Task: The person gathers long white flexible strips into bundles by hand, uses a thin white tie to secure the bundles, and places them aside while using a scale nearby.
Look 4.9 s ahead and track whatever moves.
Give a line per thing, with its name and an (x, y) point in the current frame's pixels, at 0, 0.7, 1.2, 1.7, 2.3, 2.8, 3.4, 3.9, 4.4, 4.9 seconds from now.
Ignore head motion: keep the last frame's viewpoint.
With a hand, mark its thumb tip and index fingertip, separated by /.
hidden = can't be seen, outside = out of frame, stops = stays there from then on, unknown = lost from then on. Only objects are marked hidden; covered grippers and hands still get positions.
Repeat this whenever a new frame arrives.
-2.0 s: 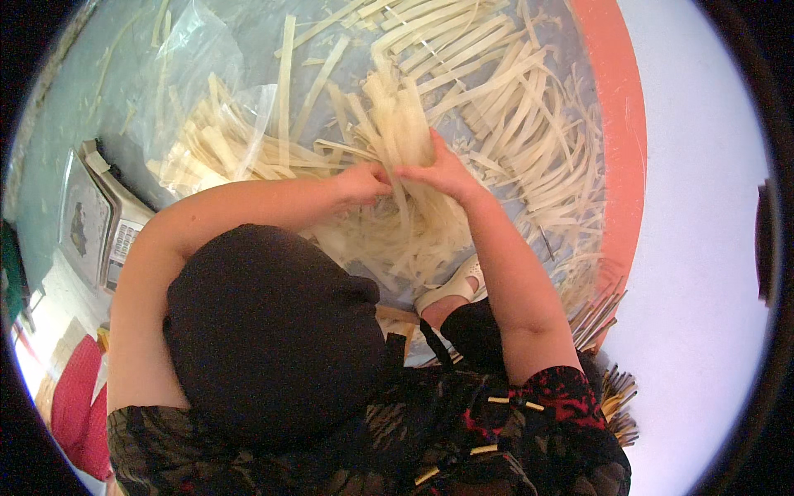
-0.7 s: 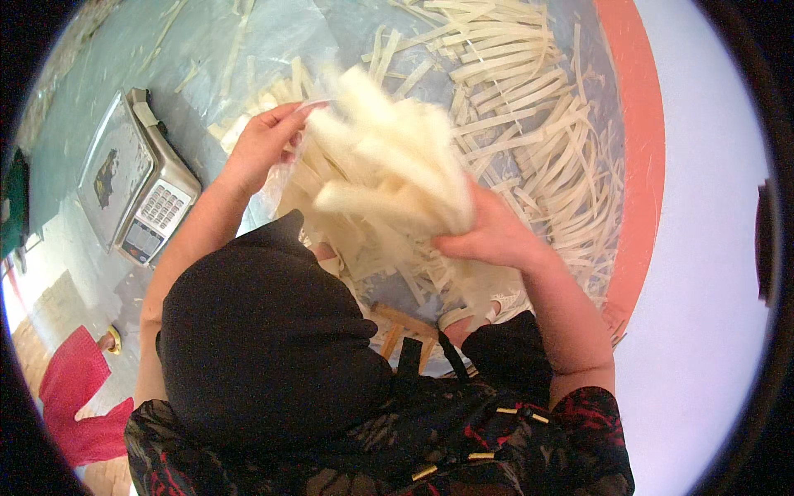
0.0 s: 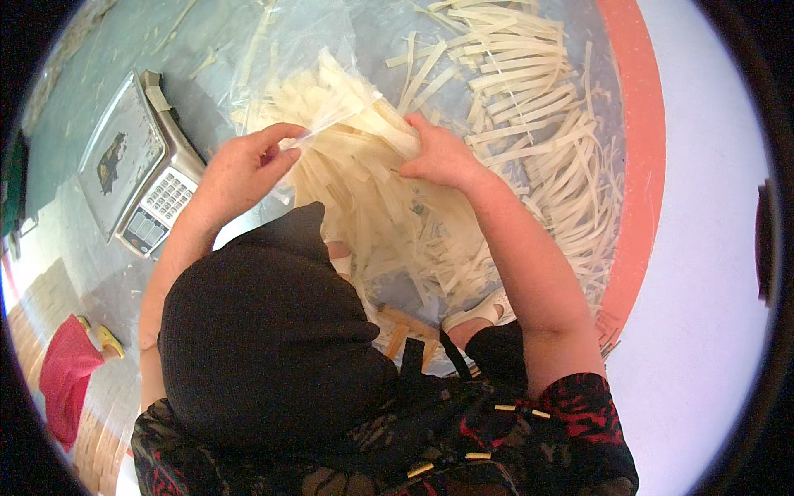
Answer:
clear plastic bag: (298, 84) (299, 104) (281, 115) (276, 104) (276, 106) (285, 126) stops
bundle of pale flat strips: (354, 130) (313, 113) (285, 124) (343, 157) stops
long thin metal rod: (527, 130) (527, 130) (527, 130) (527, 130) (527, 130) (527, 130) (507, 140) (509, 172) (502, 176) (493, 173)
large bunch of long pale strips: (527, 105) (527, 105) (527, 105) (527, 105) (527, 105) (527, 105) (527, 105) (532, 144) stops
left hand: (292, 157)/(294, 139) (274, 143)/(251, 120) (274, 193)/(265, 210) (326, 118)/(321, 113) (322, 118)/(316, 117) (340, 131)/(335, 117) (520, 185)/(522, 176) (529, 292)/(549, 294) (524, 265)/(523, 261) (518, 274)/(523, 263)
right hand: (403, 168)/(409, 122) (324, 153)/(347, 92) (288, 164)/(309, 84) (372, 114)/(356, 76) (519, 190)/(514, 182) (474, 200)/(480, 167) (554, 279)/(560, 271) (523, 285)/(520, 279) (524, 305)/(524, 300) (509, 315)/(511, 309)

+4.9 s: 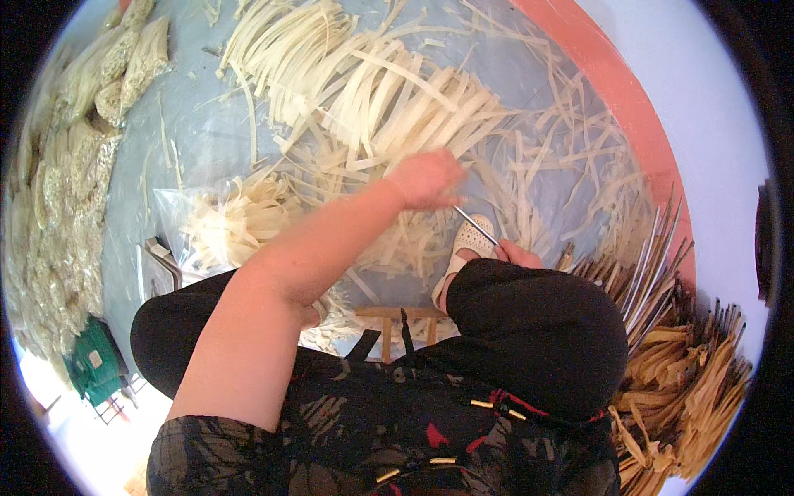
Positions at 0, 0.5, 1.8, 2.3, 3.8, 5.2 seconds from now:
long thin metal rod: (366, 143) (364, 154) (353, 159) (348, 170) (476, 180) (548, 194)
large bunch of long pale strips: (360, 93) (350, 95) (325, 97) (312, 115) (341, 107) (339, 104)
left hand: (451, 208)/(454, 193) (434, 152)/(441, 122) (397, 141)/(399, 118) (379, 168)/(377, 144) (403, 150)/(406, 141) (370, 146)/(379, 141)
right hand: (495, 253)/(499, 246) (489, 251)/(498, 255) (487, 246)/(500, 255) (485, 240)/(498, 246) (563, 246)/(570, 230) (619, 254)/(621, 236)

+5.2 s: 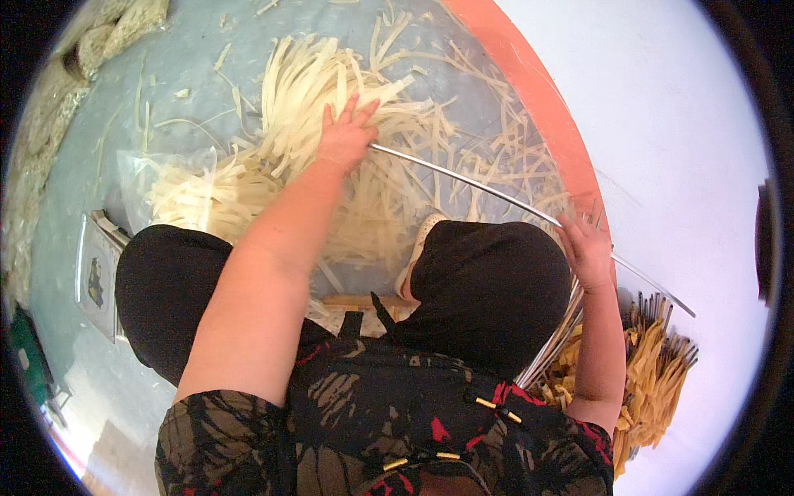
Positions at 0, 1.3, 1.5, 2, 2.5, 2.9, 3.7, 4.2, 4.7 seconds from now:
long thin metal rod: (502, 196) (625, 250) (648, 282) (534, 355) hidden hidden hidden hidden hidden
large bunch of long pale strips: (320, 105) (311, 95) (315, 100) (328, 121) (328, 121) (321, 141) (399, 157) (437, 117) (413, 127)
left hand: (365, 141)/(372, 139) (321, 134)/(326, 130) (353, 167)/(359, 150) (367, 113)/(369, 101) (395, 194)/(392, 206) (357, 180)/(373, 197) (364, 151)/(356, 156) (344, 158)/(325, 172) (416, 92)/(396, 71)
right hand: (563, 232)/(564, 219) (678, 314)/(682, 301) (646, 367)/(648, 361) (510, 394)/(515, 395) (457, 128)/(456, 102) (247, 103)/(242, 80) (420, 123)/(432, 137) (432, 130)/(439, 117) (411, 161)/(403, 126)

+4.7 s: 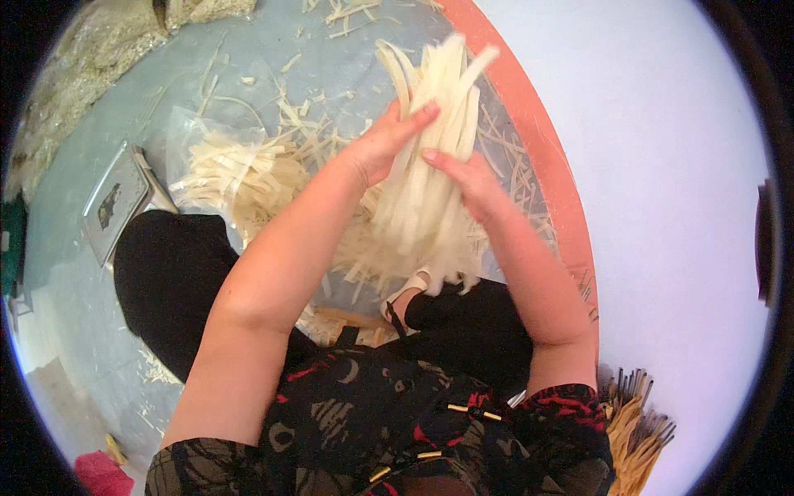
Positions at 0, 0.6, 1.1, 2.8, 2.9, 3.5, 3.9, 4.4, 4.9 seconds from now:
clear plastic bag: (205, 159) (205, 159) (205, 159) (200, 142) (199, 140) (210, 143) (206, 146) (222, 180) (227, 204)
large bunch of long pale strips: (432, 161) (408, 221) (389, 241) (283, 166) (280, 161) (265, 137) (238, 157) (248, 182) (255, 191)
left hand: (437, 108)/(427, 103) (423, 237)/(415, 179) (403, 214)/(408, 201) (233, 148)/(237, 145) (231, 143)/(235, 140) (245, 158)/(248, 145) (248, 169)/(252, 148) (199, 159)/(195, 148) (195, 165)/(199, 176)
right hand: (424, 163)/(423, 144) (457, 117)/(433, 121) (467, 175)/(498, 180) (283, 179)/(280, 148) (280, 174)/(277, 143) (269, 141)/(267, 122) (245, 175)/(239, 169) (252, 206)/(238, 181) (280, 174)/(302, 158)

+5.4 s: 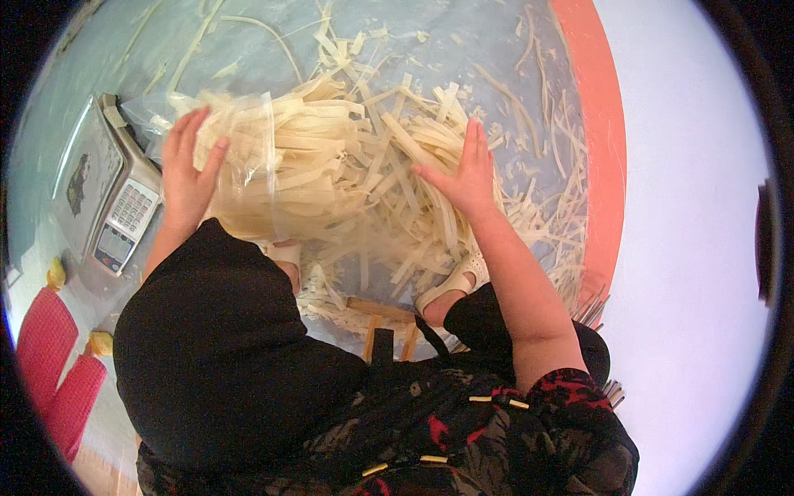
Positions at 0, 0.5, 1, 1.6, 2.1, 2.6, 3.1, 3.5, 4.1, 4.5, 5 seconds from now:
clear plastic bag: (221, 161) (218, 155) (214, 146) (190, 142) (194, 143) (213, 136) (224, 137) (254, 144) (258, 156) (261, 153) (263, 161)
large bunch of long pale strips: (285, 159) (285, 159) (285, 159) (285, 159) (285, 159) (285, 159) (275, 146) (285, 139) (284, 151) (289, 149) (291, 157)
small handful of pale strips: (437, 155) (437, 157) (445, 149) (314, 139) (305, 111) (301, 121) hidden hidden hidden hidden hidden
left hand: (228, 145)/(207, 110) (267, 177)/(260, 127) (244, 164)/(246, 155) (217, 127)/(226, 118) (249, 130)/(249, 112) (290, 132)/(297, 109) (269, 139)/(279, 116) (190, 111)/(170, 105) (210, 147)/(184, 138) (191, 142)/(191, 94) (191, 141)/(190, 134)
right hand: (416, 167)/(463, 120) (437, 198)/(464, 151) (458, 191)/(470, 151) (376, 158)/(354, 121) (335, 125)/(308, 95) (322, 129)/(319, 114) (305, 156)/(302, 88) (348, 176)/(332, 103) (322, 159)/(323, 107) (341, 158)/(336, 108) (333, 148)/(324, 98)

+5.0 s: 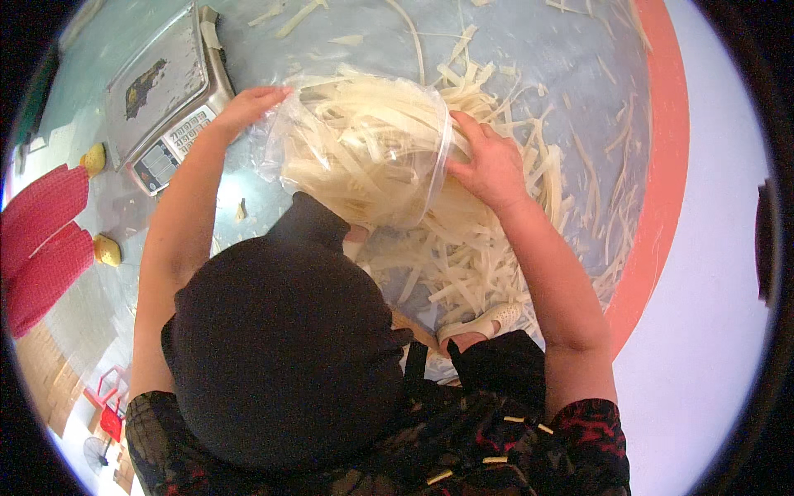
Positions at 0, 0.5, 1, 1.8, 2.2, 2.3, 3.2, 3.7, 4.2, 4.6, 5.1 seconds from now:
clear plastic bag: (360, 149) (353, 149) (358, 159) (362, 156) (360, 151) (370, 151) (380, 153) (376, 153) (363, 148) (339, 135) (402, 132)
large bunch of long pale strips: (378, 151) (383, 153) (387, 159) (394, 163) (406, 158) (416, 160) (433, 164) (423, 159) (417, 157) (405, 148) (466, 151)
left hand: (288, 96)/(286, 87) (267, 82)/(263, 82) (282, 111)/(286, 119) (274, 73)/(301, 80) (296, 79)/(288, 59) (337, 114)/(324, 68) (349, 122)/(351, 81) (290, 112)/(299, 107) (267, 111)/(278, 113) (262, 100)/(252, 83) (433, 161)/(455, 139)
right hand: (438, 169)/(448, 117) (457, 189)/(471, 114) (460, 152)/(490, 113) (448, 146)/(441, 113) (466, 213)/(476, 197) (455, 225)/(466, 211) (550, 183)/(549, 155) (498, 197)/(493, 175) (485, 189)/(486, 174) (498, 205)/(496, 190) (549, 237)/(557, 231)

